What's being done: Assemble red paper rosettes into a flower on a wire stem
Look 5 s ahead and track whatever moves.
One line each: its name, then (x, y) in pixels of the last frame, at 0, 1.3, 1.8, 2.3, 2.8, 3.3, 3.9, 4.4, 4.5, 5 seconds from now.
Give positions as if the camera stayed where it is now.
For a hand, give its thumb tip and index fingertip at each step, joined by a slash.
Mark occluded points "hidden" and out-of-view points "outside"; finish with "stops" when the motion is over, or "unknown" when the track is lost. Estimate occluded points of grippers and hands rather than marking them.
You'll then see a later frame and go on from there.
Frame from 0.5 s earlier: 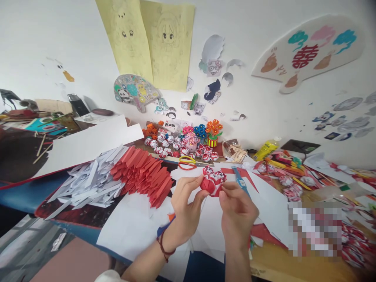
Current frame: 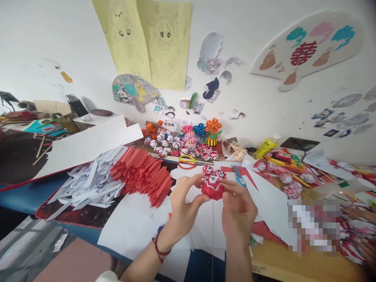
red and white paper flower on wire stem: (213, 188) (215, 192) (213, 194) (214, 196) (214, 195) (212, 191) (210, 194) (213, 196) (214, 196) (212, 200)
left hand: (211, 200)/(205, 177) (212, 204)/(208, 183) (210, 206)/(206, 183) (210, 209)/(208, 185) (210, 208)/(207, 184) (210, 205)/(203, 180) (209, 210)/(204, 181) (208, 208)/(208, 191) (207, 206)/(208, 191) (211, 215)/(209, 186)
right hand: (223, 192)/(225, 188) (220, 200)/(227, 195) (222, 199)/(226, 193) (222, 203)/(228, 197) (224, 200)/(228, 194) (221, 204)/(226, 181) (217, 201)/(210, 186) (223, 199)/(211, 184) (224, 200)/(210, 184) (220, 208)/(209, 190)

